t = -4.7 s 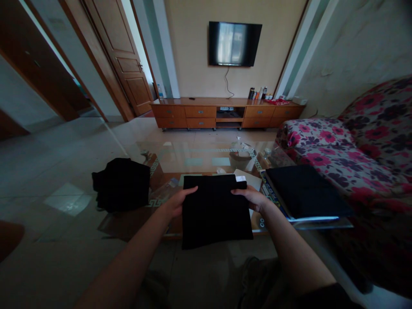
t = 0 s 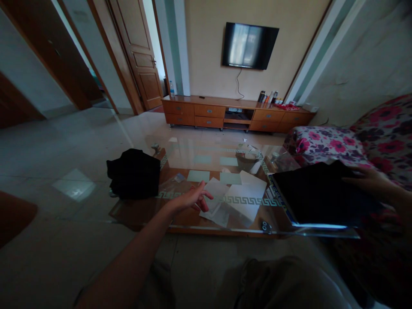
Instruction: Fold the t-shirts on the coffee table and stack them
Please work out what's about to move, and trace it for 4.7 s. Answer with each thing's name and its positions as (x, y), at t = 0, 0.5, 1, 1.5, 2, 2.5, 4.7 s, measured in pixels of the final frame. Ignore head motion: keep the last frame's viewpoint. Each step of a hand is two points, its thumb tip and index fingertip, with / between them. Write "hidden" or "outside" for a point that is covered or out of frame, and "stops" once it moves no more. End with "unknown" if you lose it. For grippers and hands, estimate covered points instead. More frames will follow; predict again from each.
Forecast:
black t-shirt with pink print: (134, 174) (134, 174) (134, 174) (134, 174) (132, 172) (138, 171) (213, 191)
left hand: (205, 182)/(213, 200) (209, 188)/(213, 204) (210, 191)/(213, 206) (204, 185)/(206, 194) (156, 183)/(149, 174) (159, 179)/(158, 174) unknown

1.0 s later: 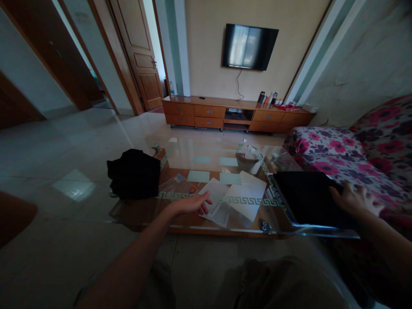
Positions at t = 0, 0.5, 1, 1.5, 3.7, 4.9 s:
black t-shirt with pink print: (134, 174) (134, 174) (133, 172) (139, 171) (213, 191) (213, 205)
left hand: (210, 191)/(213, 206) (204, 185)/(206, 193) (156, 183)/(149, 174) (159, 179)/(158, 174) unknown
right hand: (326, 186)/(335, 181) (291, 192)/(297, 185) (249, 188)/(255, 178) (235, 194)/(236, 186) (256, 188)/(261, 179) (254, 183)/(252, 182)

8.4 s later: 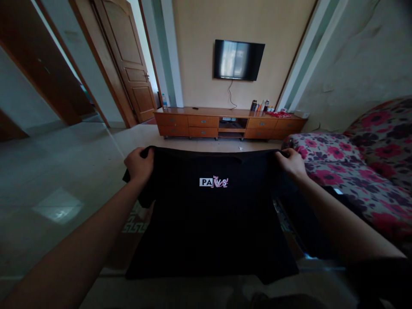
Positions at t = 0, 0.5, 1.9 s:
black t-shirt with pink print: (212, 215) (210, 225) (210, 231)
left hand: (152, 149)/(149, 151) (171, 168)/(167, 168) (183, 215)/(181, 200)
right hand: (277, 153)/(280, 154) (251, 169)/(256, 168) (236, 210)/(239, 198)

